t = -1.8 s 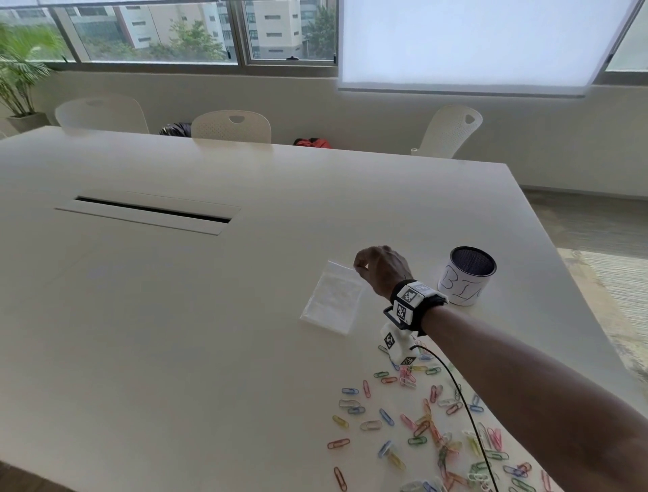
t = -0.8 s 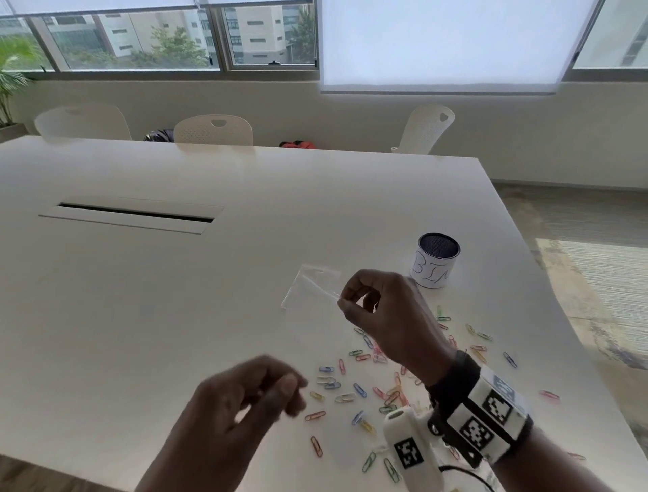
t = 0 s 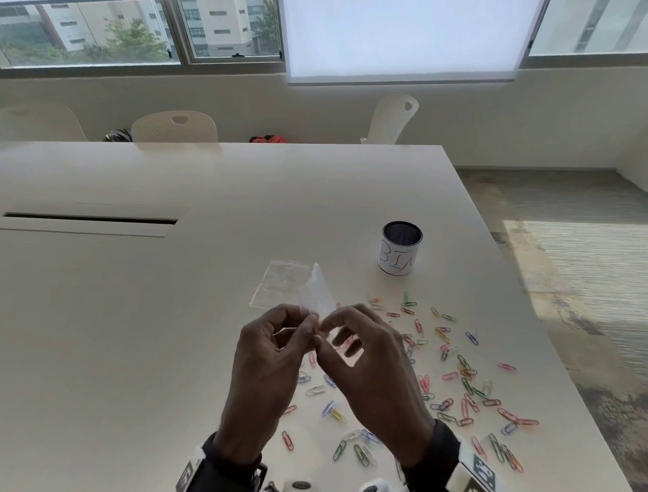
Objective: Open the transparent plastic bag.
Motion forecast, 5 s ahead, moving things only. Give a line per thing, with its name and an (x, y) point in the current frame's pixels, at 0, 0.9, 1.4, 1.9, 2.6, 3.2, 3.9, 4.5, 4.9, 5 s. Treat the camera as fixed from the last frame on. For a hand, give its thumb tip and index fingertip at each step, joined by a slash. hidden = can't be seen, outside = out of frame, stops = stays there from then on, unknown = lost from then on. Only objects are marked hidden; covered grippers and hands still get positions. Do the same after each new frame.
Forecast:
transparent plastic zip bag: (317, 292) (349, 336) (366, 338) (376, 343) (364, 356) (367, 332) (357, 326) (346, 343) (351, 329) (350, 334)
left hand: (316, 320)/(322, 322) (377, 361)/(361, 372) (375, 363)/(370, 364) (360, 352)/(358, 360) (356, 347)/(357, 344) (350, 348)/(362, 331) (367, 348)/(349, 300) (360, 377)/(358, 310) (365, 362)/(359, 303) (371, 364)/(362, 306)
right hand: (316, 337)/(321, 332) (358, 379)/(362, 368) (376, 373)/(372, 366) (384, 362)/(388, 362) (375, 345)/(380, 351) (383, 353)/(389, 344) (375, 328)/(379, 331) (358, 329)/(363, 326) (346, 374)/(348, 356) (353, 366)/(351, 364)

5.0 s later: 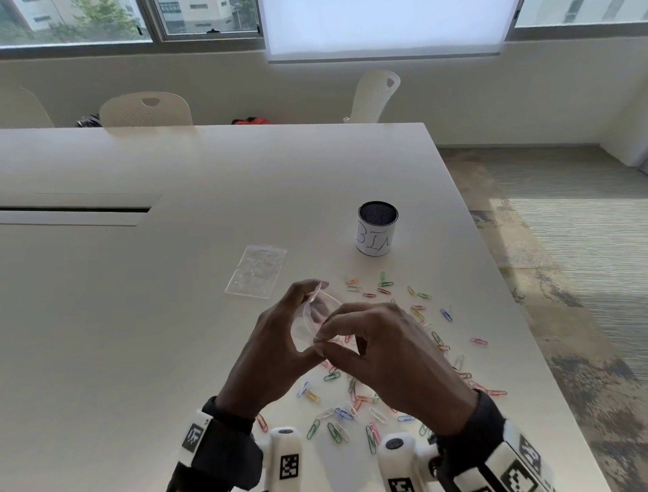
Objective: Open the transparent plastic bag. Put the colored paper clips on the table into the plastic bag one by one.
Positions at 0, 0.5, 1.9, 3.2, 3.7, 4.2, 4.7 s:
transparent plastic zip bag: (314, 317) (326, 336) (271, 287) (284, 300) (288, 309) (276, 299) (256, 291)
small bunch of colored paper clips: hidden hidden (332, 300) (319, 289) (289, 302) hidden hidden
left hand: (338, 345)/(328, 288) (337, 361)/(330, 302) (281, 302)/(275, 265) (297, 321)/(287, 280) (298, 325)/(294, 287) (292, 317)/(278, 286) (275, 308)/(259, 278)
right hand: (315, 349)/(314, 347) (326, 371)/(322, 373) (328, 314)/(327, 284) (315, 289)/(314, 284) (285, 289)/(288, 293) (307, 260)/(303, 257) (316, 294)/(311, 287)

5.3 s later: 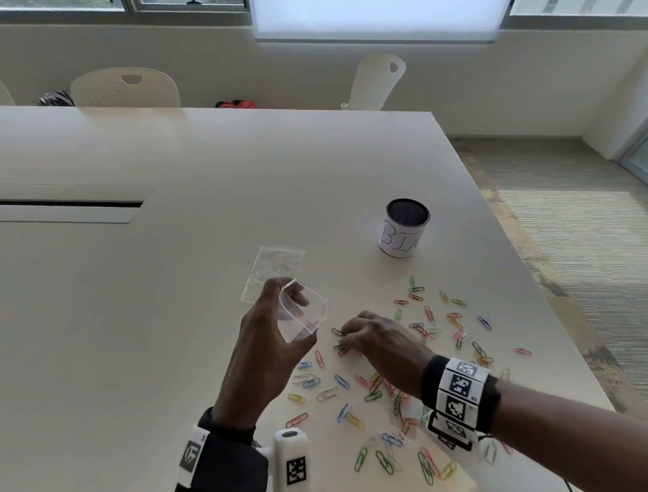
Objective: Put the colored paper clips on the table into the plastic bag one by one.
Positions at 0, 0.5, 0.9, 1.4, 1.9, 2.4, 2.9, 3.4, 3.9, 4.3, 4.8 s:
transparent plastic zip bag: (302, 309) (303, 320) (306, 316) (317, 319) (323, 327) (300, 323) (241, 331) (253, 328) (266, 325) (272, 329) (285, 343)
small bunch of colored paper clips: hidden (370, 327) (365, 341) (374, 336) (327, 312) hidden hidden hidden hidden hidden hidden
small bunch of colored paper clips: hidden hidden hidden hidden hidden hidden (299, 398) (338, 346) (348, 363) (353, 365) (341, 323)
left hand: (321, 326)/(305, 295) (323, 337)/(305, 305) (321, 334)/(308, 301) (331, 339)/(318, 305) (343, 345)/(331, 304) (318, 343)/(302, 309) (262, 348)/(238, 315) (271, 346)/(251, 313) (282, 341)/(264, 310) (288, 346)/(271, 316) (307, 360)/(287, 327)
right hand: (352, 343)/(337, 345) (363, 319)/(356, 313) (375, 368)/(356, 342) (380, 338)/(375, 336) (332, 311)/(329, 314) (318, 289)/(314, 292) (293, 431)/(285, 404) (330, 338)/(323, 333) (362, 365)/(333, 358) (353, 358)/(350, 362) (349, 326)/(344, 322)

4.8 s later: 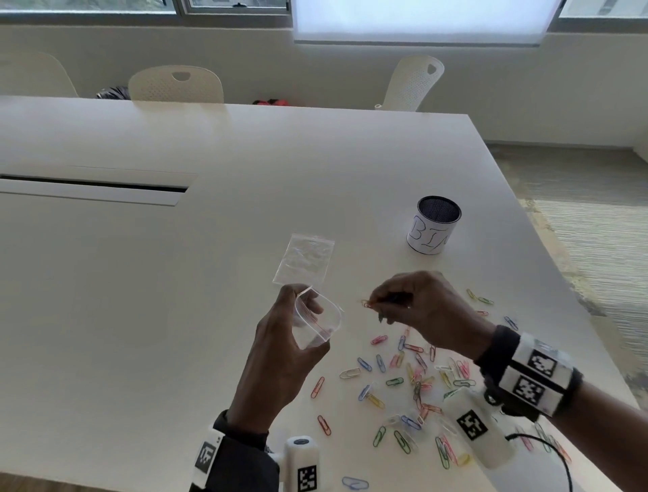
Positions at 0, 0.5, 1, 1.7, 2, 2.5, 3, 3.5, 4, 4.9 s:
transparent plastic zip bag: (317, 317) (321, 325) (288, 314) (293, 310) (306, 307) (317, 308) (324, 316) (344, 322) (344, 325) (376, 301)
small bunch of colored paper clips: (369, 305) (324, 314) hidden hidden hidden hidden hidden hidden hidden hidden
small bunch of colored paper clips: hidden hidden hidden (377, 361) (377, 361) (373, 373) (388, 359) (373, 305) (352, 315) hidden
left hand: (336, 334)/(321, 301) (336, 335)/(325, 302) (304, 329)/(285, 300) (306, 328)/(292, 296) (319, 323)/(304, 292) (331, 324)/(316, 294) (336, 333)/(324, 302) (360, 340)/(348, 303) (358, 340)/(351, 304) (388, 319)/(378, 285)
right hand: (376, 309)/(372, 305) (325, 298)/(319, 304) (329, 371)/(322, 352) (370, 368)/(371, 364) (376, 404)/(361, 329) (394, 380)/(365, 372) (389, 357)/(384, 357) (373, 309)/(371, 299) (354, 302)/(341, 303) (454, 288)/(436, 270)

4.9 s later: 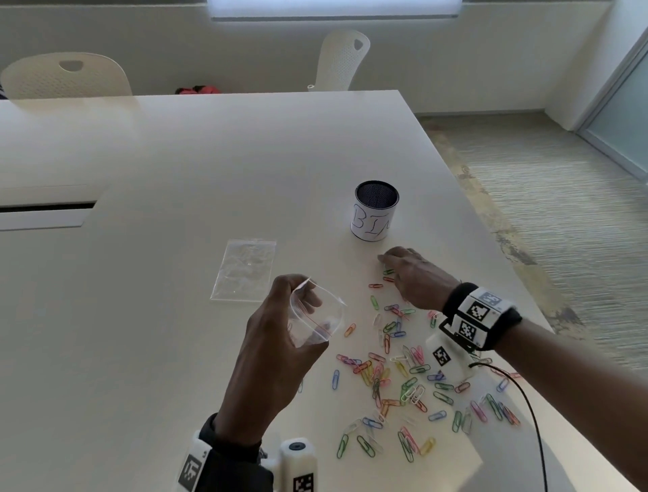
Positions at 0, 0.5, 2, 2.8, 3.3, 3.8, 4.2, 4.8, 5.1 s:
transparent plastic zip bag: (316, 311) (317, 303) (332, 324) (341, 310) (345, 307) (360, 313) (357, 322) (334, 327) (311, 318)
small bunch of colored paper clips: (388, 277) (390, 328) (342, 320) hidden hidden hidden hidden hidden hidden
small bunch of colored paper clips: hidden hidden hidden (432, 311) (443, 327) (427, 338) (415, 305) (338, 321) hidden
left hand: (332, 328)/(316, 295) (334, 321)/(316, 285) (349, 342)/(338, 298) (355, 332)/(343, 293) (359, 329)/(345, 290) (375, 335)/(363, 296) (368, 347)/(358, 305) (354, 346)/(341, 308) (333, 336)/(313, 299)
right hand: (401, 273)/(382, 257) (379, 340)/(366, 307) (343, 307)/(332, 300) (448, 280)/(415, 269) (449, 354)/(426, 312) (427, 337)/(427, 340) (418, 307)/(412, 296) (356, 307)/(339, 305) (357, 289)/(350, 284)

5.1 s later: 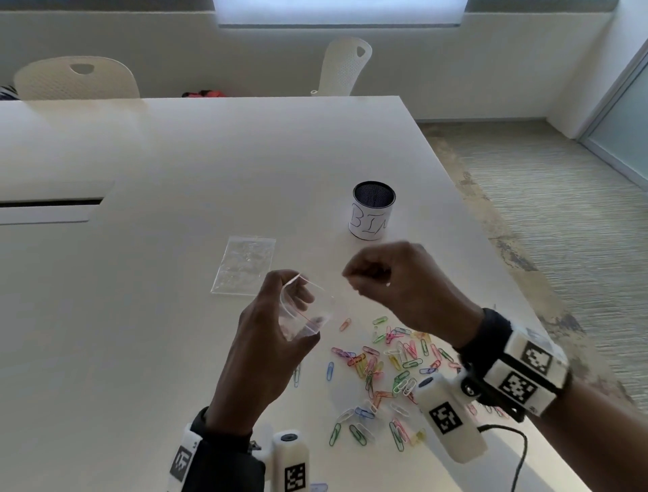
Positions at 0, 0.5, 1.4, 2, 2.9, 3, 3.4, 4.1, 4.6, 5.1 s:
transparent plastic zip bag: (306, 306) (295, 306) (303, 303) (308, 308) (309, 318) (308, 319) (315, 309) (320, 309) (318, 310) (327, 306)
small bunch of colored paper clips: (349, 357) (340, 359) (364, 367) (367, 330) (308, 296) (308, 300) (351, 276) (330, 298) hidden hidden
left hand: (327, 324)/(308, 288) (311, 325)/(294, 290) (319, 321)/(302, 286) (322, 325)/(309, 290) (326, 333)/(318, 295) (326, 333)/(317, 294) (332, 325)/(317, 291) (339, 327)/(325, 289) (331, 326)/(319, 293) (340, 323)/(329, 291)
right hand: (351, 281)/(344, 275) (328, 372)/(328, 360) (374, 367)/(354, 366) (372, 333)/(370, 329) (312, 302)/(313, 295) (314, 304)/(313, 297) (355, 282)/(344, 272) (343, 302)/(339, 299) (406, 269)/(399, 264) (398, 298)/(385, 305)

